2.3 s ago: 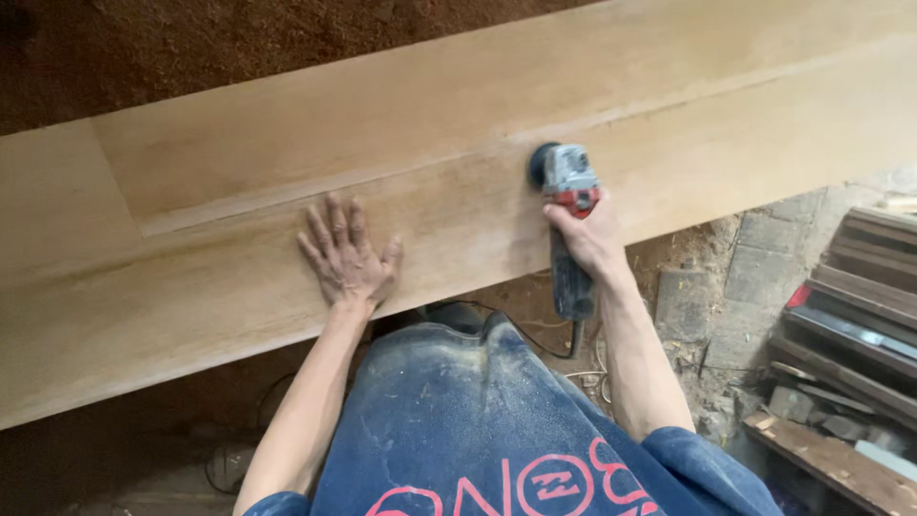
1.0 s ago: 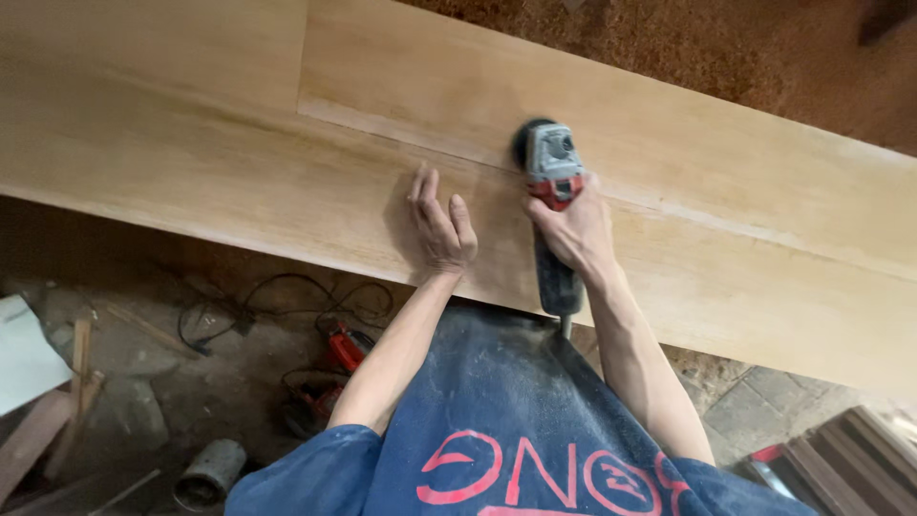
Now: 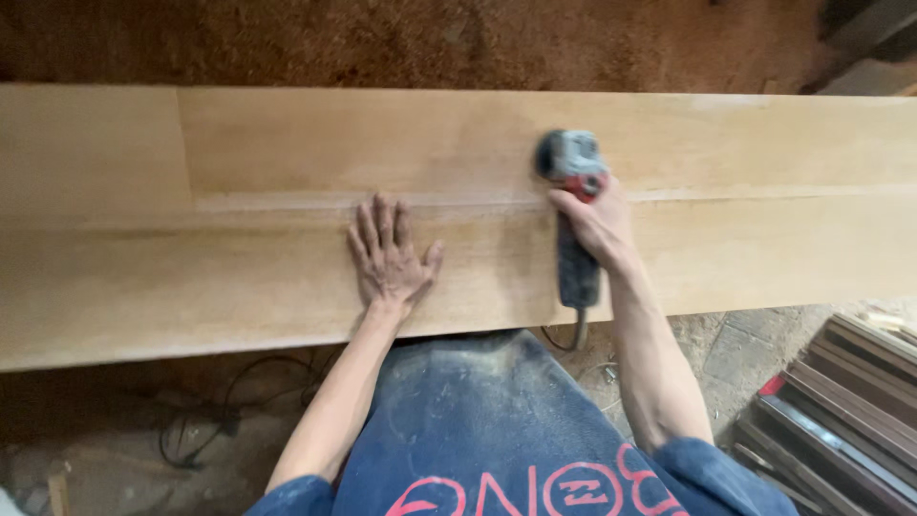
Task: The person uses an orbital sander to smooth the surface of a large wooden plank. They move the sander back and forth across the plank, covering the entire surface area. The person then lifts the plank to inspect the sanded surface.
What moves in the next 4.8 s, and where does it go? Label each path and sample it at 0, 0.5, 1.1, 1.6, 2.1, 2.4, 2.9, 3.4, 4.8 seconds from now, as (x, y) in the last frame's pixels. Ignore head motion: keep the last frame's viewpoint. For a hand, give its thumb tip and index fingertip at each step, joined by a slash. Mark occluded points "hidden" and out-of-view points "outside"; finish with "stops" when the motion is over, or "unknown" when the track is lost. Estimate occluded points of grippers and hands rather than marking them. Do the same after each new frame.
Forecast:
gray, red and black corded disc sander: (577, 201) (442, 135) (797, 158) (677, 263) (831, 297) (796, 327) (792, 321) outside outside
left hand: (439, 248)/(400, 200) (456, 255)/(425, 206) (562, 266)/(551, 206) (567, 258)/(562, 200) (639, 263)/(648, 206) (642, 263)/(647, 209) (666, 255)/(671, 209) (840, 264)/(843, 213) (841, 245)/(842, 209)
right hand: (553, 192)/(566, 179) (424, 142)/(461, 120) (779, 149)/(785, 144) (666, 271)/(681, 248) (818, 289)/(832, 282) (780, 325)/(791, 318) (784, 324)/(792, 307) outside outside

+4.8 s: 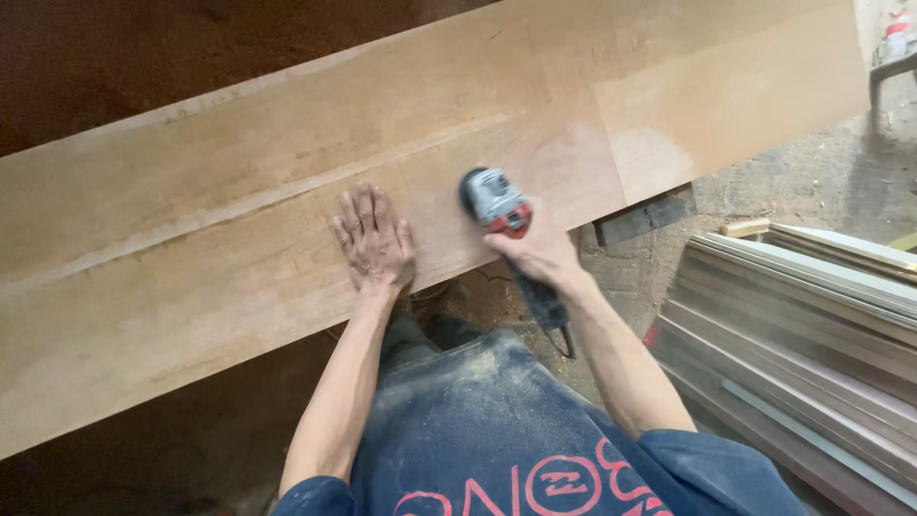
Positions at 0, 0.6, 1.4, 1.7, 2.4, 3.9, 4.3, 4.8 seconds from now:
gray, red and black corded disc sander: (513, 232) (574, 224) (599, 237) (645, 239) (656, 243) (585, 232) (577, 230) (573, 237)
left hand: (405, 226)/(375, 188) (486, 207)/(461, 170) (503, 194)/(474, 157) (506, 197)/(472, 157) (512, 196)/(474, 154) (607, 217)/(583, 196) (599, 226)/(568, 200) (591, 230)/(538, 180)
right hand: (490, 243)/(524, 203) (555, 231)/(580, 199) (587, 245)/(605, 212) (623, 242)/(645, 216) (632, 240)/(654, 221) (613, 252)/(603, 215) (582, 293)/(577, 256) (590, 307)/(581, 257)

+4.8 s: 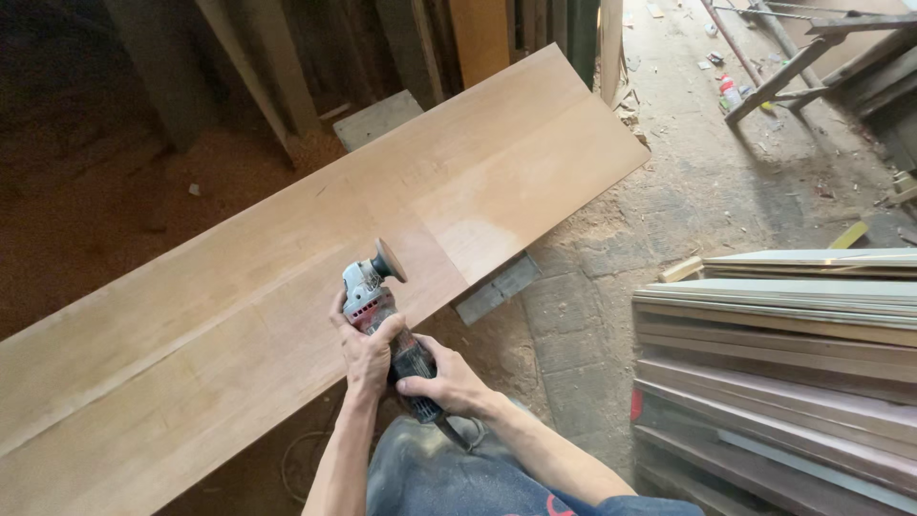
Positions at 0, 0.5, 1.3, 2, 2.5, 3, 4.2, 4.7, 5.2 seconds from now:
gray, red and black corded disc sander: (385, 330) (386, 338) (385, 340) (385, 338) (391, 340) (380, 347) (373, 368) (388, 363) (387, 362)
left hand: (399, 319)/(349, 290) (398, 327)/(347, 296) (397, 327)/(348, 292) (400, 326)/(346, 290) (404, 331)/(352, 292) (397, 339)/(342, 304) (388, 362)/(339, 316) (404, 359)/(360, 308) (405, 361)/(365, 306)
right hand: (405, 388)/(407, 344) (414, 376)/(412, 348) (401, 382)/(400, 354) (445, 318)/(443, 301) (454, 280)/(447, 278) (439, 290)/(432, 286) (421, 301)/(414, 300) (442, 281)/(425, 291) (409, 321)/(406, 265)

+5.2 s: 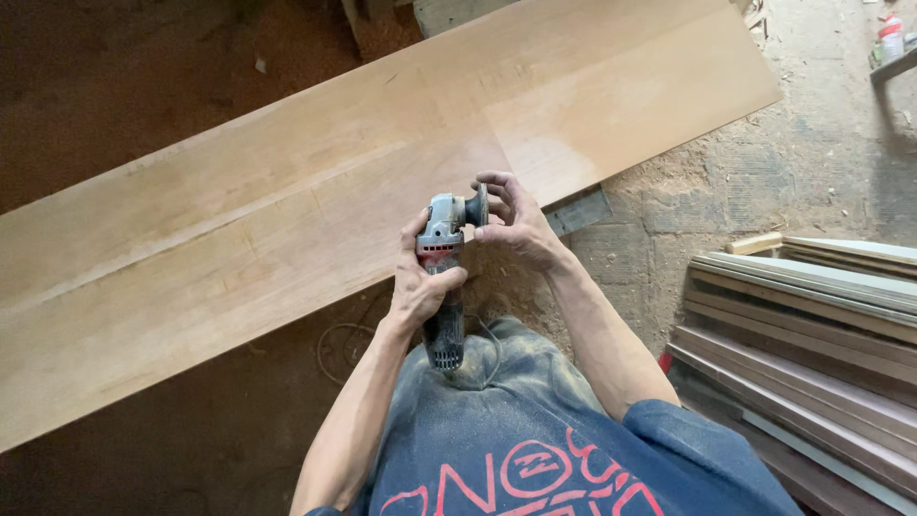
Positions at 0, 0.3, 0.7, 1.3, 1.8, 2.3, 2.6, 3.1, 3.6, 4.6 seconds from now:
gray, red and black corded disc sander: (441, 271) (444, 271) (447, 274) (460, 275) (447, 283) (445, 274) (445, 264) (493, 211) (484, 238) (512, 245)
left hand: (459, 273)/(426, 210) (464, 275)/(434, 211) (469, 275)/(441, 212) (476, 278)/(450, 213) (466, 284)/(436, 220) (466, 274)/(434, 211) (464, 262)/(426, 202) (520, 289)/(493, 246) (532, 295)/(486, 271) (431, 227)/(404, 194)
right hand: (474, 232)/(478, 173) (480, 213)/(476, 180) (482, 226)/(483, 182) (515, 187)/(498, 200) (485, 295)/(479, 254) (546, 157)/(534, 148) (506, 232)/(490, 232) (493, 204)/(483, 189) (478, 224)/(484, 226) (486, 251)/(520, 220)

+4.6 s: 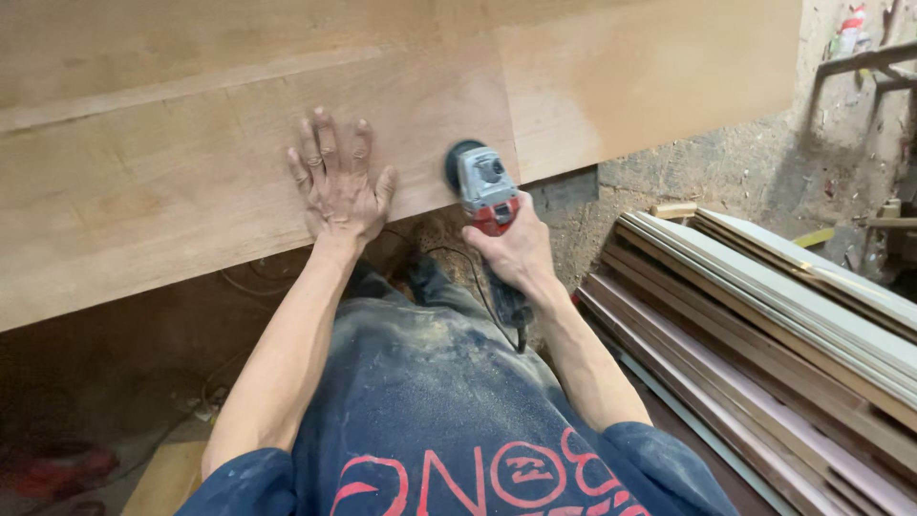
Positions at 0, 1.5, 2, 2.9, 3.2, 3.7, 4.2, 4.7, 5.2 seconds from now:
gray, red and black corded disc sander: (496, 226) (573, 232) (539, 243) (567, 175) (485, 185) (526, 119) (592, 92) (583, 234) (618, 242)
left hand: (393, 174)/(363, 120) (389, 173)/(361, 115) (390, 169)/(358, 115) (393, 173)/(361, 115) (392, 174)/(361, 116) (393, 174)/(363, 114) (400, 176)/(358, 117) (457, 180)/(454, 124) (501, 220)/(516, 163)
right hand: (465, 231)/(508, 194) (542, 231)/(577, 215) (510, 243)/(549, 216) (535, 171)/(576, 149) (458, 193)/(501, 155) (497, 126)/(533, 99) (559, 89)/(591, 66) (558, 234)/(588, 215) (597, 234)/(620, 221)

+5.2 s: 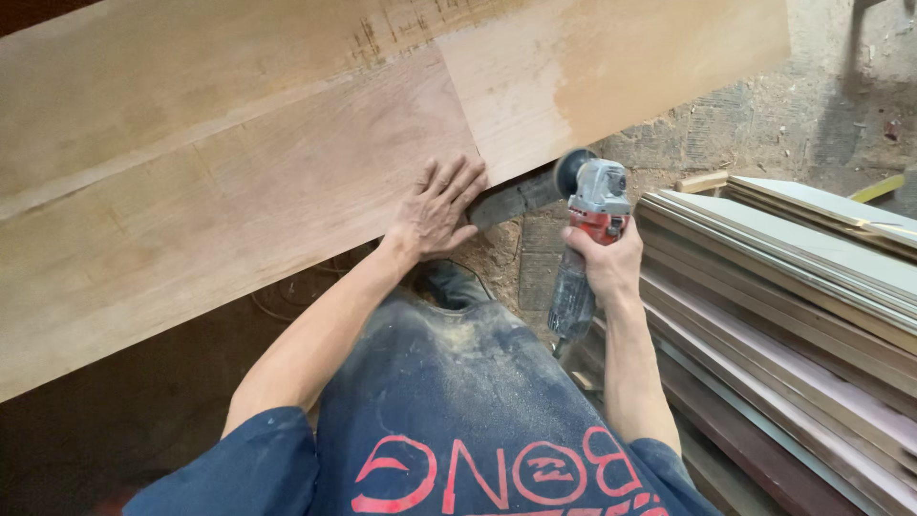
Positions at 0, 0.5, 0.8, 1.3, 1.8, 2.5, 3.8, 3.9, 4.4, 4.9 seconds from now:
gray, red and black corded disc sander: (593, 236) (474, 241) (579, 193) (798, 102) (678, 104) (514, 39) (678, 7) outside outside outside
left hand: (480, 228)/(485, 171) (384, 193)/(354, 150) (475, 154)/(447, 105) (514, 111)/(477, 56) (495, 102)/(457, 58) (439, 86)/(391, 58) (563, 55)/(530, 7) (564, 54)/(534, 3) (532, 56)/(493, 8) (399, 96)/(342, 77)
right hand: (568, 231)/(594, 214) (450, 255)/(487, 199) (556, 205)/(593, 160) (776, 104)/(797, 88) (667, 116)/(682, 82) (500, 57)/(518, 14) (667, 14)/outside (675, 2)/outside outside (444, 18)/outside

